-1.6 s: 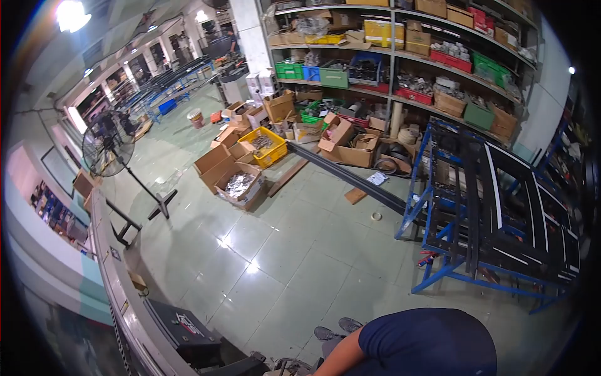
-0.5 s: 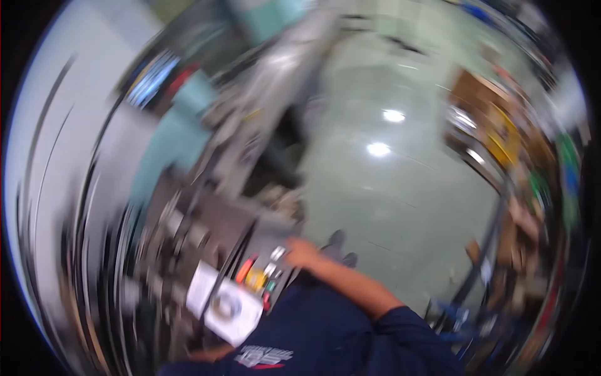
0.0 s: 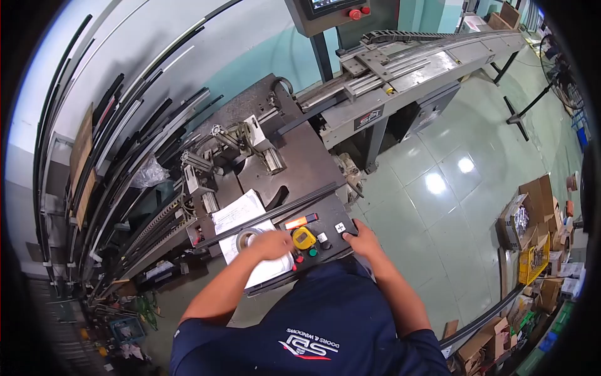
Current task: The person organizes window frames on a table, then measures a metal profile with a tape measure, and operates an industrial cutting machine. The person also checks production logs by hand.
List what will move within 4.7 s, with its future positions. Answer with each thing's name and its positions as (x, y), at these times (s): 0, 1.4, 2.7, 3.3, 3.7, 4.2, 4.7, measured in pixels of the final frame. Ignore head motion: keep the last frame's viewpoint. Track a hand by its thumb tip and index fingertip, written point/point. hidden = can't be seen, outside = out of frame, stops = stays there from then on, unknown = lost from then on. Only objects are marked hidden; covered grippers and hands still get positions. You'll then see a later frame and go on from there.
short black metal profile strip: hidden hidden hidden (436, 259) (434, 314) (337, 371) outside

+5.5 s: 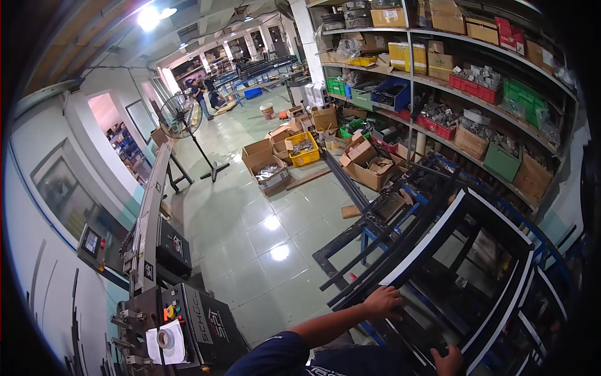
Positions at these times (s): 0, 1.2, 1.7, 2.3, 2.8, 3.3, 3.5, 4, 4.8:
short black metal profile strip: (416, 329) (422, 333) (419, 336) (420, 335) (420, 335) (414, 331) (412, 328) (411, 327) (427, 310)
left hand: (399, 318)/(399, 303) (408, 313)/(397, 304) (400, 316)/(397, 302) (412, 341)/(418, 319) (410, 341)/(419, 324) (401, 326)/(410, 305) (386, 316)/(391, 296) (386, 310)/(387, 291) (375, 324)/(376, 301)
right hand: (433, 349)/(446, 347) (443, 350)/(450, 350) (438, 364)/(457, 357) (436, 364)/(455, 358) (431, 359)/(449, 349) (432, 361)/(450, 352) (432, 362)/(449, 352) (441, 347)/(448, 351) (447, 342)/(457, 340)

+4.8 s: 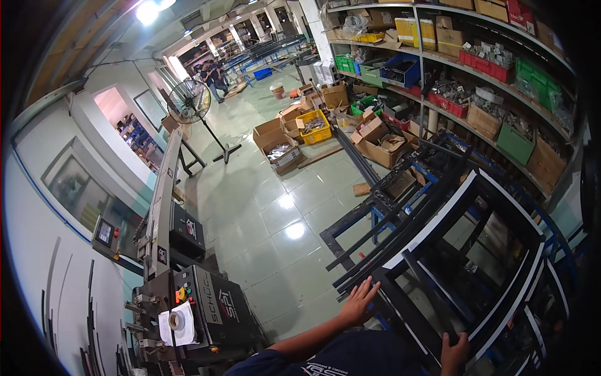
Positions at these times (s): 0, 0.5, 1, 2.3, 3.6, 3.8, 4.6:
short black metal profile strip: (431, 297) (465, 281) (497, 292) (427, 268) hidden hidden hidden
left hand: (377, 308)/(378, 284) (365, 333)/(367, 327) (361, 331)/(361, 329) (308, 339)/(307, 341) (220, 214)/(230, 220) (216, 187)/(226, 191) (212, 133)/(219, 134)
right hand: (448, 333)/(458, 332) (465, 329)/(473, 327) (465, 343)/(467, 342) (415, 313)/(427, 311) (253, 225)/(265, 221) (232, 179)/(238, 178) (235, 138)/(238, 141)

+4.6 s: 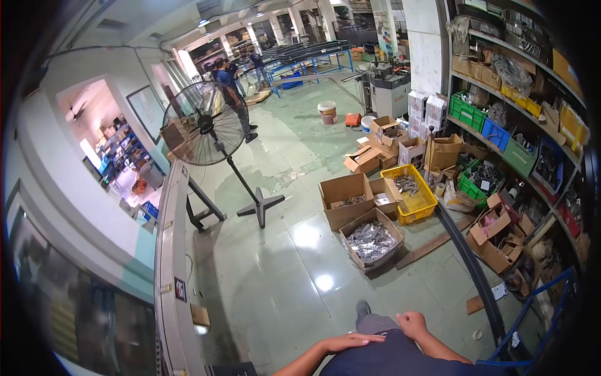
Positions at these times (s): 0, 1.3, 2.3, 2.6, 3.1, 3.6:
left hand: (366, 342)/(382, 340) (275, 134)/(283, 137) (262, 128)/(264, 132) (248, 115)/(249, 118) (241, 108)/(241, 113) (243, 81)/(236, 78)
right hand: (397, 317)/(403, 324) (293, 143)/(295, 146) (279, 110)/(281, 111) (298, 109)/(300, 111) (272, 97)/(275, 98) (257, 79)/(256, 82)

